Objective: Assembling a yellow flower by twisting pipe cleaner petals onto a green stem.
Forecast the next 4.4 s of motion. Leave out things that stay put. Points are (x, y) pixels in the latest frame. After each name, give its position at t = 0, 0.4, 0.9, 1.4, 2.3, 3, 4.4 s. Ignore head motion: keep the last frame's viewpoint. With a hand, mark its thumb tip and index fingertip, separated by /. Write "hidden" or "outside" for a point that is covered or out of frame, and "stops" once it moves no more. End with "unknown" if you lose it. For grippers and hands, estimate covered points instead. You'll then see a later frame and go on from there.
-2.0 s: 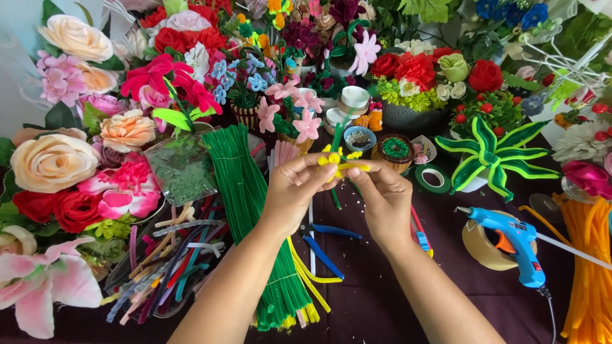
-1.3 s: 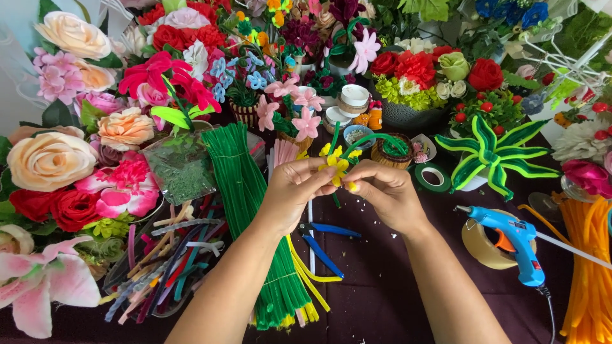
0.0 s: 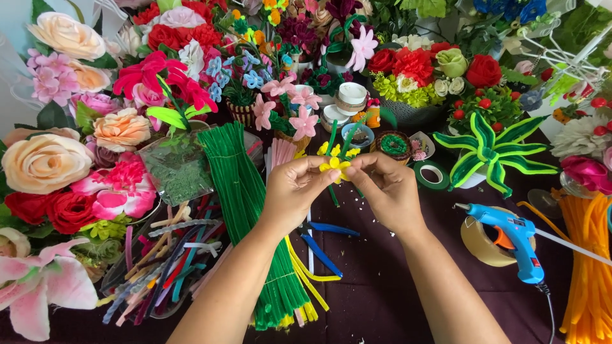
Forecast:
right hand: (346, 168)/(346, 165) (341, 174)/(345, 167) (344, 172)/(345, 177) (347, 172)/(344, 165) (340, 172)/(339, 179) (349, 168)/(342, 179) (346, 165)/(345, 163)

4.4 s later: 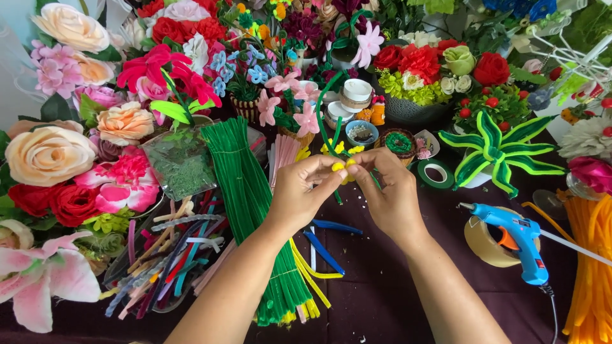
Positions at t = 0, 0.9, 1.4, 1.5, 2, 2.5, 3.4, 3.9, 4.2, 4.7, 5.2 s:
right hand: (351, 162)/(350, 161) (345, 168)/(347, 167) (347, 167)/(348, 171) (349, 165)/(351, 175) (349, 165)/(353, 171) (350, 162)/(346, 176) (357, 162)/(353, 163) (354, 162)/(353, 154) (351, 165)/(353, 171) (352, 164)/(351, 171) (348, 164)/(346, 173)

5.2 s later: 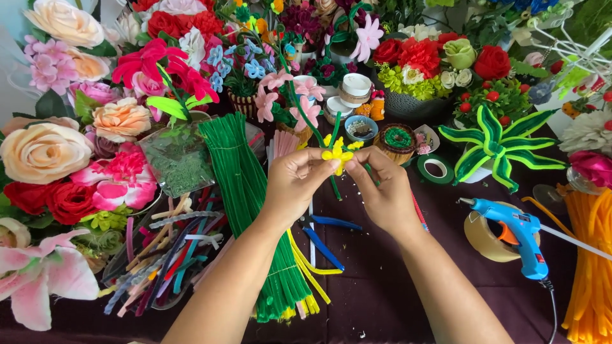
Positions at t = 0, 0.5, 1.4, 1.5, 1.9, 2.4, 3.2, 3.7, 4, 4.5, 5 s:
yellow pipe cleaner flower with long green stem: (338, 157) (340, 157) (334, 153) (334, 152) (337, 156) (345, 172) (322, 149) (326, 150) (314, 144) (325, 149) (332, 162)
left hand: (337, 160)/(338, 154) (342, 167)/(340, 156) (334, 159)/(335, 154) (337, 160)/(336, 155) (336, 162)/(337, 153) (346, 177)/(345, 165) (318, 144)/(321, 148) (324, 154)/(329, 152) (313, 144)/(318, 139) (318, 148)/(321, 149) (335, 165)/(336, 159)
right hand: (347, 160)/(345, 169) (349, 159)/(349, 163) (338, 163)/(343, 160) (342, 165)/(343, 169) (349, 159)/(348, 166) (349, 174)/(352, 126) (376, 168)/(374, 146) (331, 175)/(313, 192) (326, 186)/(310, 196) (325, 191)/(314, 204) (352, 163)/(341, 157)

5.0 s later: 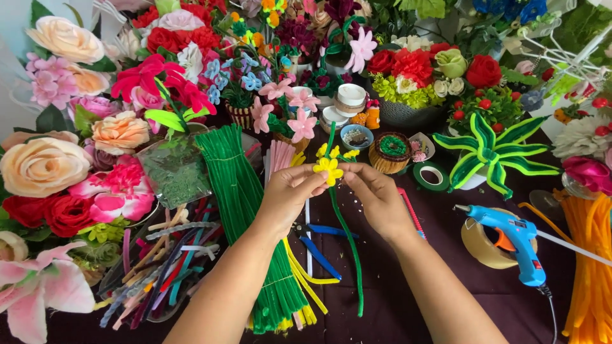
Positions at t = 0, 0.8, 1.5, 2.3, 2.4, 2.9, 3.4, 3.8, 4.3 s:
yellow pipe cleaner flower with long green stem: (328, 171) (337, 184) (337, 184) (333, 177) (333, 176) (340, 185) (337, 189) (337, 185) (331, 175)
left hand: (331, 174)/(332, 168) (338, 186)/(340, 180) (335, 187)/(341, 183) (332, 182)/(335, 176) (332, 181)/(334, 176) (341, 189)/(343, 185) (344, 192)/(343, 187) (341, 188)/(341, 185) (333, 179)/(334, 172)
right hand: (348, 172)/(337, 166) (349, 176)/(347, 177) (348, 178)/(342, 183) (342, 178)/(337, 183) (342, 180)/(338, 185) (352, 174)/(348, 170) (343, 186)/(340, 190) (347, 178)/(341, 181) (347, 175)/(341, 175)

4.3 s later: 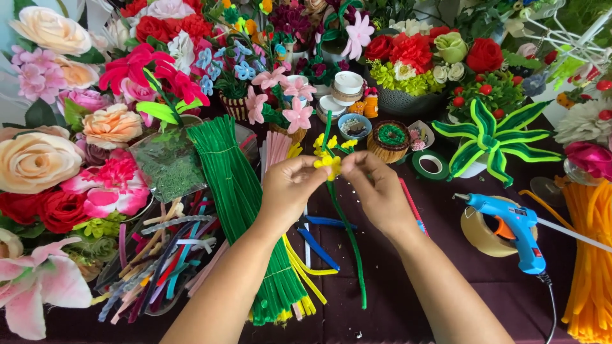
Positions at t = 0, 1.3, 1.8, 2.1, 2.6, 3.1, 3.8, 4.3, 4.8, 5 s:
yellow pipe cleaner flower with long green stem: (328, 166) (330, 166) (329, 162) (329, 176) (330, 174) (329, 164) (332, 169) (335, 172) (336, 176) (337, 177)
left hand: (330, 169)/(330, 163) (333, 170)/(333, 160) (335, 163)/(333, 155) (330, 173)/(330, 162) (329, 180)/(331, 168) (328, 171)/(328, 163) (335, 175)/(335, 168) (338, 179)/(338, 169) stops
right hand: (344, 166)/(338, 166) (344, 167)/(339, 175) (329, 175)/(328, 178) (333, 184)/(333, 186) (337, 170)/(331, 180) (332, 179)/(335, 175) (344, 170)/(339, 177) (347, 166)/(343, 163) (344, 170)/(339, 178) (344, 169)/(337, 178)

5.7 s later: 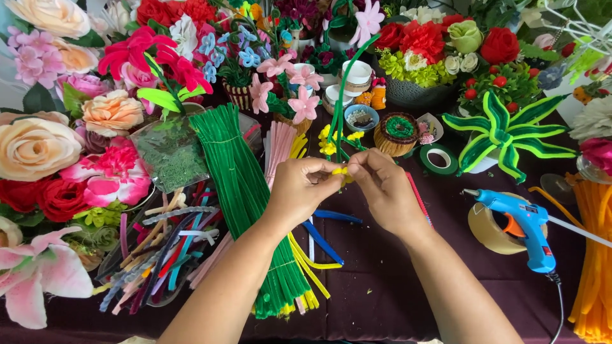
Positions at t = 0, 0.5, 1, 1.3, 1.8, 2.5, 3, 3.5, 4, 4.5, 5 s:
yellow pipe cleaner flower with long green stem: (342, 172) (340, 163) (343, 159) (341, 162) (342, 161) (342, 158) (506, 202) (309, 138) (291, 116) (276, 117) (284, 119)
left hand: (345, 177)/(346, 166) (340, 169)/(343, 160) (343, 167)/(340, 144) (342, 165)/(340, 153) (341, 166)/(341, 156) (340, 166)/(338, 161) (346, 212)/(357, 166) (344, 167)/(346, 145) (294, 136)/(303, 116) (279, 131)/(287, 115) (289, 131)/(296, 117)
right hand: (351, 165)/(348, 172) (353, 163)/(349, 171) (350, 163)/(353, 169) (349, 167)/(349, 169) (348, 164)/(349, 167) (356, 162)/(347, 155) (417, 181)/(411, 181) (338, 174)/(329, 177) (319, 189)/(307, 194) (317, 190)/(307, 196) (318, 186)/(301, 187)

